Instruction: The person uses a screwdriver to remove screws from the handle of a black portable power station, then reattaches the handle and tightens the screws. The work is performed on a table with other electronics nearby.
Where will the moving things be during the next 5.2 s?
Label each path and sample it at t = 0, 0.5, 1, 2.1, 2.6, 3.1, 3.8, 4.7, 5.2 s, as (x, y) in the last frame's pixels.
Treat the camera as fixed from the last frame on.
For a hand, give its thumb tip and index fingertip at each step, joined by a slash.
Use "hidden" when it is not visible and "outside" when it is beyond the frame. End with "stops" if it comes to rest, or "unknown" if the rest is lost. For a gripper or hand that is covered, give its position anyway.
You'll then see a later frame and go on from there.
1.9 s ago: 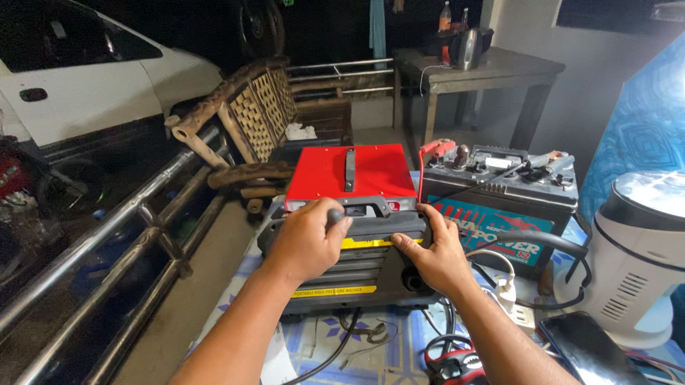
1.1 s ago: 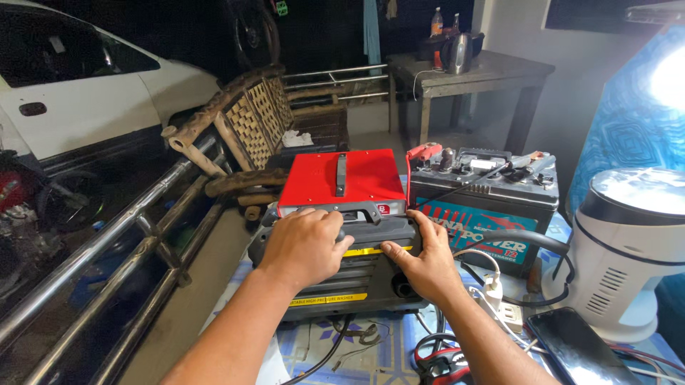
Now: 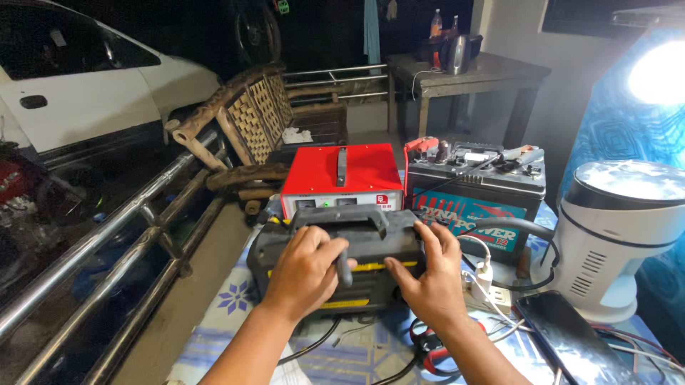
black screwdriver: (344, 267) (349, 278) (355, 259) (386, 218) (361, 224) (345, 230) (355, 230) (351, 228) (381, 224)
left hand: (354, 263)/(345, 248) (339, 268)/(347, 249) (321, 224)/(322, 198) (321, 215)/(317, 189) stops
right hand: (389, 263)/(421, 221) (333, 293)/(347, 263) (346, 265)/(348, 243) (385, 213)/(389, 215) (354, 225)/(362, 219) (333, 235)/(339, 225) (346, 234)/(372, 246) (360, 247)/(341, 229) (376, 228)/(383, 218)

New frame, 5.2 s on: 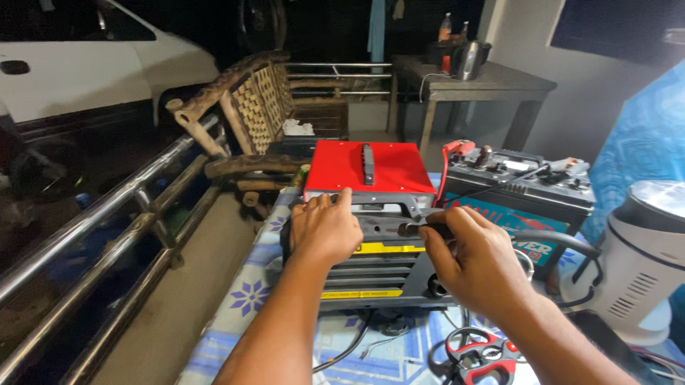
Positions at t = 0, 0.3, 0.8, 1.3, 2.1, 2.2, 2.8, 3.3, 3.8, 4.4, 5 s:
black screwdriver: (430, 230) (429, 232) (399, 236) (384, 237) (451, 209) (459, 215) (459, 223) (457, 226) (455, 227) (449, 228) (443, 229)
right hand: (425, 234)/(431, 223) (425, 236)/(433, 227) (389, 244)/(399, 232) (381, 243)/(381, 232) (445, 213)/(449, 199) (453, 220)/(459, 206) (454, 230)/(462, 217) (451, 235)/(459, 219) (443, 230)/(454, 222) (438, 229)/(446, 223) (440, 248)/(435, 229)

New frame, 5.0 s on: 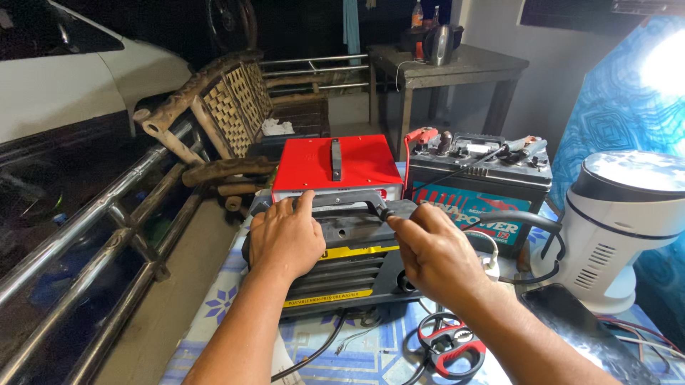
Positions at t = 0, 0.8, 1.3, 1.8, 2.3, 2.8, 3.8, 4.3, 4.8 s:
black and yellow portable machine: (338, 259) (339, 264) (340, 262) (341, 265) (352, 295) (368, 321) (358, 295) (363, 312) (364, 314)
black screwdriver: (399, 220) (417, 229) (402, 232) (404, 224) (437, 242) (458, 283) (439, 256) (458, 284) (459, 270)
left hand: (311, 222)/(308, 192) (326, 225)/(304, 204) (337, 210)/(307, 193) (334, 214)/(302, 206) (343, 234)/(312, 220) (362, 261)/(328, 250) (352, 258)/(321, 252) (358, 268)/(323, 254) (358, 267)/(322, 259)
right hand: (398, 239)/(391, 221) (405, 227)/(418, 232) (393, 238)/(408, 237) (393, 221)/(402, 223) (433, 253)/(440, 251) (454, 294)/(462, 293) (440, 265)/(443, 259) (448, 284)/(447, 275) (455, 268)/(456, 263)

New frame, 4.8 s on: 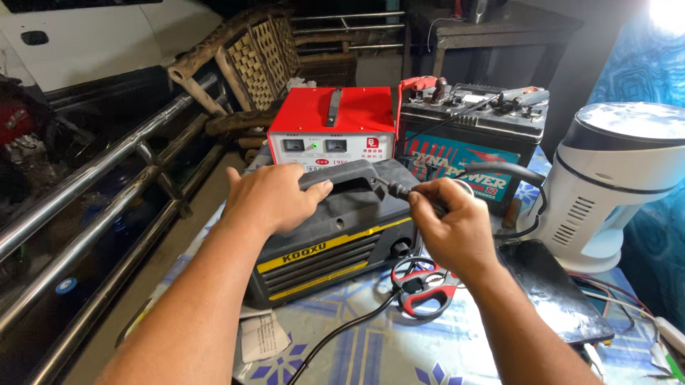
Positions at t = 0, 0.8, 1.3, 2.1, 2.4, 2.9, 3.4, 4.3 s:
black and yellow portable machine: (330, 233) (322, 224) (325, 228) (323, 225) stops
black screwdriver: (417, 198) (405, 186) (411, 197) (408, 199) (409, 196) (400, 189) (396, 195) (402, 180)
left hand: (326, 189)/(298, 184) (336, 176)/(311, 166) (335, 182)/(311, 170) (329, 174)/(315, 169) (330, 173)/(315, 169) (331, 177)/(315, 167) (331, 176)/(314, 163) (321, 170)/(317, 160)
right hand: (413, 195)/(418, 193) (404, 184)/(412, 184) (409, 203)/(413, 199) (407, 201)/(410, 204) (415, 197)/(410, 203) (401, 189)/(404, 197) (391, 200)/(401, 199) (399, 179)/(396, 183)

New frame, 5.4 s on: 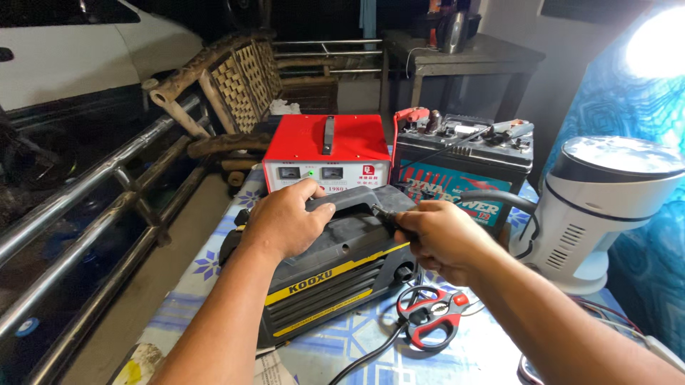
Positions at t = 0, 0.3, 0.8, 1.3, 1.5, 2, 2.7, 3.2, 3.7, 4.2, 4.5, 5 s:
black screwdriver: (401, 225) (402, 223) (403, 220) (414, 228) (405, 223) (414, 224) (418, 228) (407, 219) (414, 227) (406, 222) (413, 227) (401, 221)
right hand: (400, 214)/(403, 226) (396, 226)/(404, 222) (397, 216)/(404, 213) (411, 215)/(410, 221) (406, 221)/(404, 219) (409, 210)/(411, 209) (417, 214)/(413, 217) (397, 221)/(407, 225) (412, 214)/(403, 224) (405, 227)/(405, 221) (408, 214)/(410, 222) (392, 217)/(398, 225)

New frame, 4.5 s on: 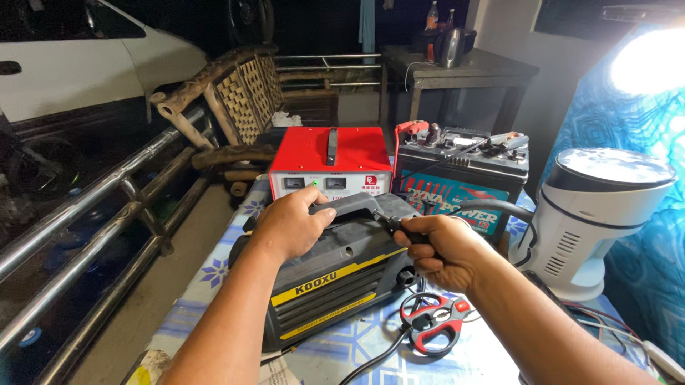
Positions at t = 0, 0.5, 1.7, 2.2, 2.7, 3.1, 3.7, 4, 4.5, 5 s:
black screwdriver: (410, 233) (398, 227) (397, 227) (407, 232) (403, 230) (408, 234) (405, 225) (408, 235) (407, 236) (402, 229)
left hand: (332, 213)/(322, 206) (332, 212)/(324, 205) (336, 219)/(322, 206) stops
right hand: (405, 221)/(407, 229) (389, 224)/(395, 232) (392, 230)/(401, 225) (398, 220)/(398, 229) (396, 234)/(399, 226) (402, 224)/(404, 222) (396, 230)/(396, 217) (394, 219)/(400, 239) (402, 222)/(398, 236) (395, 235)/(397, 222)

